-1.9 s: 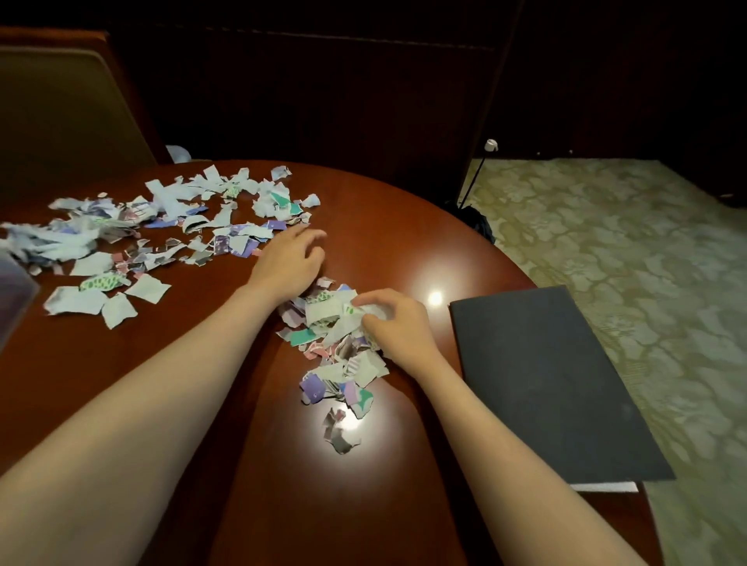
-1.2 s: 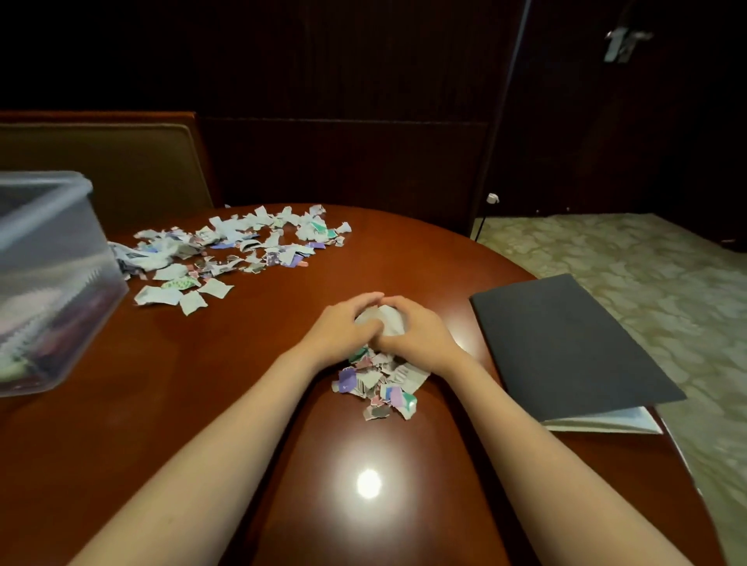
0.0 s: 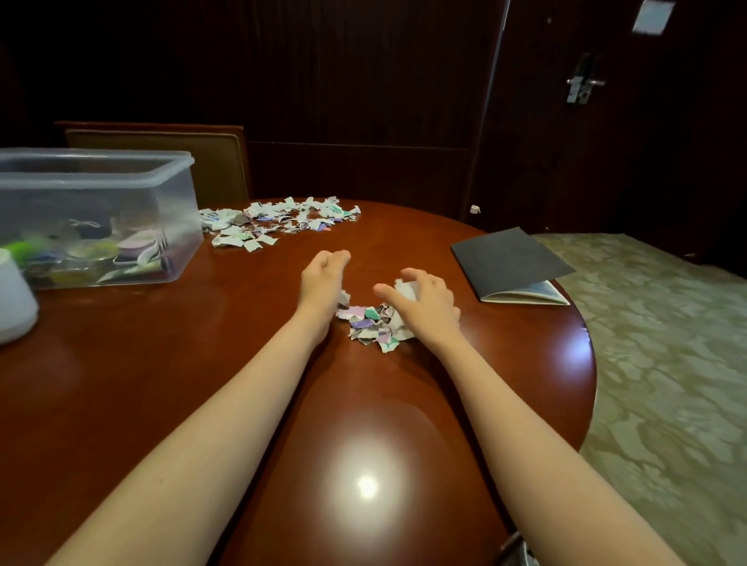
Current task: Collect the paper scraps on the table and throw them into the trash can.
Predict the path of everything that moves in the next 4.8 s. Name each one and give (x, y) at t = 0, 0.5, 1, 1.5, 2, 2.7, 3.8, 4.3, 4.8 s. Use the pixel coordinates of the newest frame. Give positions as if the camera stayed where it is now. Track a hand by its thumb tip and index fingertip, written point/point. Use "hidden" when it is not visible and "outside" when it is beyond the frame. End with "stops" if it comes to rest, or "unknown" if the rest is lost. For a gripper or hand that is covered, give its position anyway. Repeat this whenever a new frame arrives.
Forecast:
bunch of torn paper scraps: (376, 320) (376, 311) (401, 303) (397, 306) (405, 280) (396, 278) (671, 348) (677, 451) (630, 523)
left hand: (345, 255)/(347, 269) (344, 273)/(358, 271) (405, 251)/(399, 266) (368, 243)/(376, 256) (386, 242)/(396, 232) (357, 267)/(389, 254) (676, 323)/(698, 346) (703, 440)/(743, 459) (654, 505)/(656, 500)
right hand: (377, 284)/(399, 269) (390, 285)/(391, 293) (423, 262)/(422, 264) (428, 244)/(417, 269) (393, 263)/(378, 250) (401, 252)/(401, 236) (700, 343)/(703, 319) (691, 443)/(689, 431) (649, 512)/(650, 499)

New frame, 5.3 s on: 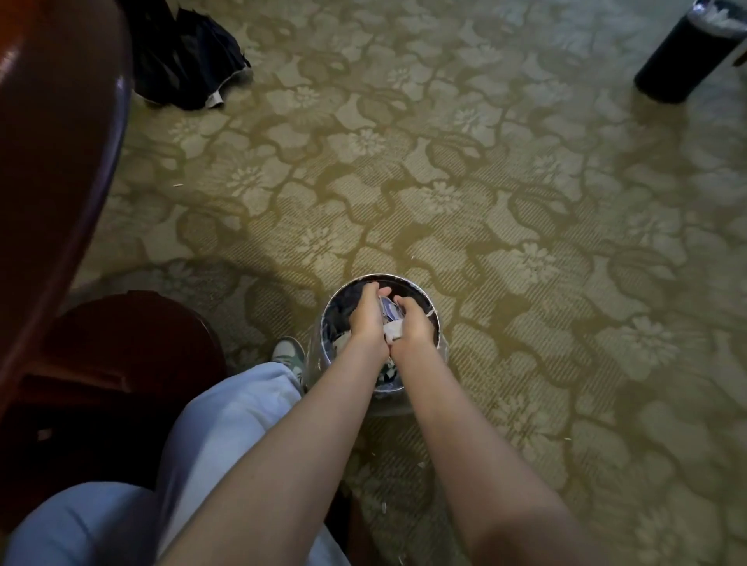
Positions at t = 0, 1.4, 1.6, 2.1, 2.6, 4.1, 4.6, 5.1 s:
bunch of torn paper scraps: (391, 317) (377, 345) (377, 345) (377, 345) (377, 345) hidden hidden hidden
left hand: (382, 287)/(394, 294) (356, 273)/(372, 281) (370, 234)/(390, 244) outside unknown
right hand: (389, 303)/(385, 303) (437, 311)/(418, 308) (454, 285)/(429, 276) (411, 104)/(365, 88) unknown

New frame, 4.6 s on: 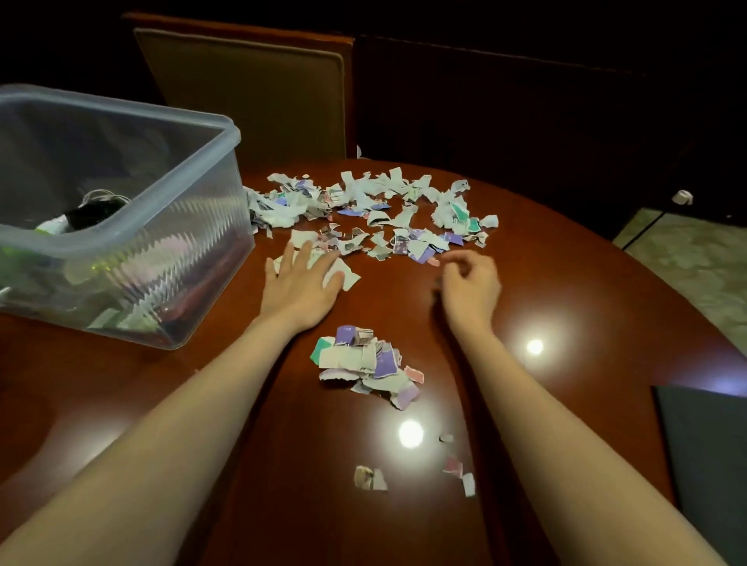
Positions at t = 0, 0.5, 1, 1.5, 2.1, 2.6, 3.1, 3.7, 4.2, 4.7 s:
bunch of torn paper scraps: (362, 359) (357, 361) (357, 357) (375, 392) (373, 399) (387, 502) (379, 497) (382, 510) outside (416, 538)
left hand: (340, 267)/(336, 244) (367, 286)/(383, 286) (371, 275)/(388, 272) (372, 324)/(386, 295) (315, 316)/(349, 321) (384, 486)/(419, 417) (382, 404)/(402, 367) (386, 502)/(425, 471) outside/(436, 516) (370, 535)/(403, 550)
right hand: (448, 264)/(433, 257) (437, 236)/(443, 218) (420, 278)/(416, 256) (442, 373)/(433, 343) (431, 359)/(413, 347) (338, 564)/(393, 442) outside/(417, 475) (396, 554)/(395, 513) outside outside/(428, 510)

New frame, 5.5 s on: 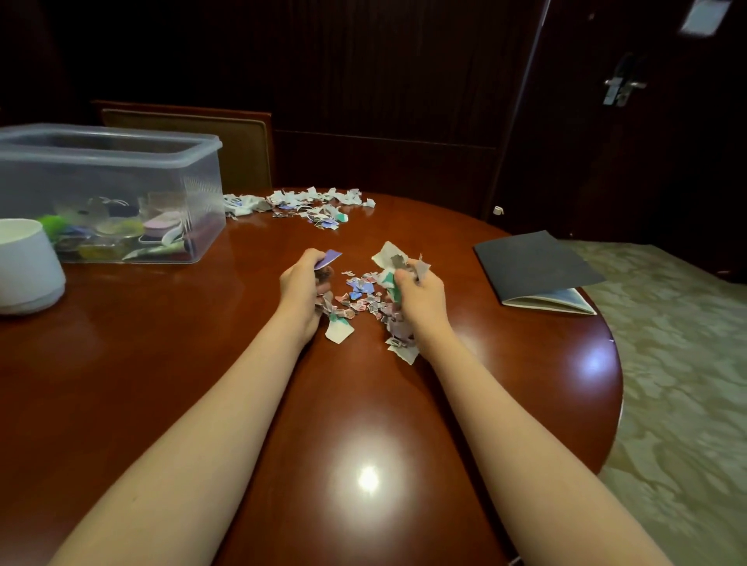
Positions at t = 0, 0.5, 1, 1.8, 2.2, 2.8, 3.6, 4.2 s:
bunch of torn paper scraps: (379, 292) (382, 282) (405, 281) (568, 302) (709, 349) (725, 491) outside outside
left hand: (325, 255)/(330, 263) (362, 286)/(349, 281) (389, 272)/(390, 267) (537, 274)/(578, 272) (670, 321)/(732, 322) (700, 459)/outside (606, 537)/(633, 538) (598, 563)/outside
right hand: (401, 271)/(394, 268) (396, 262)/(387, 259) (419, 265)/(416, 257) (581, 295)/(571, 283) (735, 352)/(735, 343) outside outside outside

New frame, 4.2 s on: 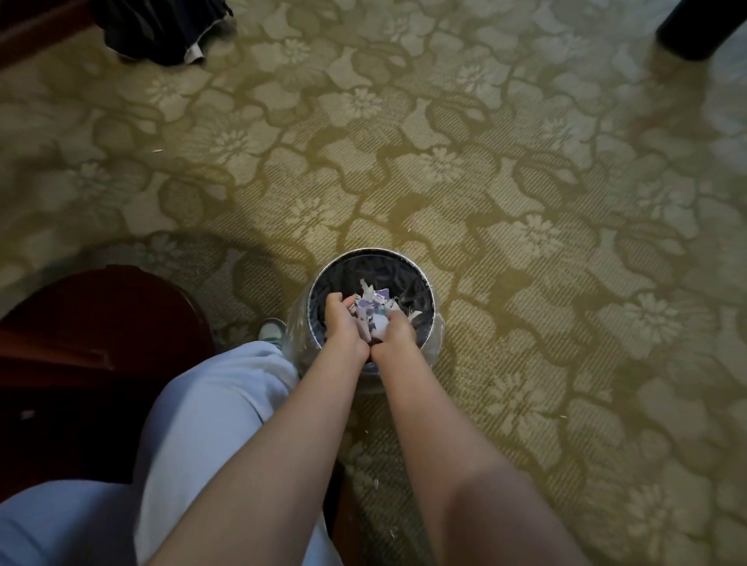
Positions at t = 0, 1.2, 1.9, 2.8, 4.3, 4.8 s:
bunch of torn paper scraps: (373, 315) (368, 329) (368, 329) hidden hidden hidden
left hand: (347, 292)/(367, 296) (325, 168)/(367, 167) unknown
right hand: (376, 316)/(370, 314) (432, 233)/(400, 217) unknown

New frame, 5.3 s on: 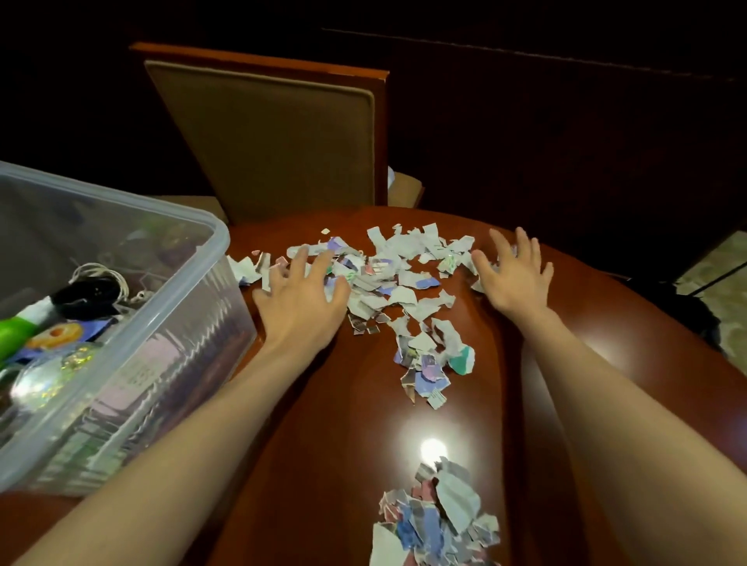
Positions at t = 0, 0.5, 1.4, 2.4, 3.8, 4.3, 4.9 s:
bunch of torn paper scraps: (333, 274) (332, 291) (354, 328) (401, 379) outside outside outside
left hand: (340, 272)/(324, 243) (303, 268)/(262, 255) (286, 259)/(250, 251) (348, 377)/(366, 353) (445, 472)/(482, 491) outside/(566, 519) (405, 549)/(377, 469)
right hand: (478, 250)/(494, 227) (457, 291)/(445, 278) (452, 285)/(443, 286) (476, 361)/(467, 357) outside/(510, 525) outside outside

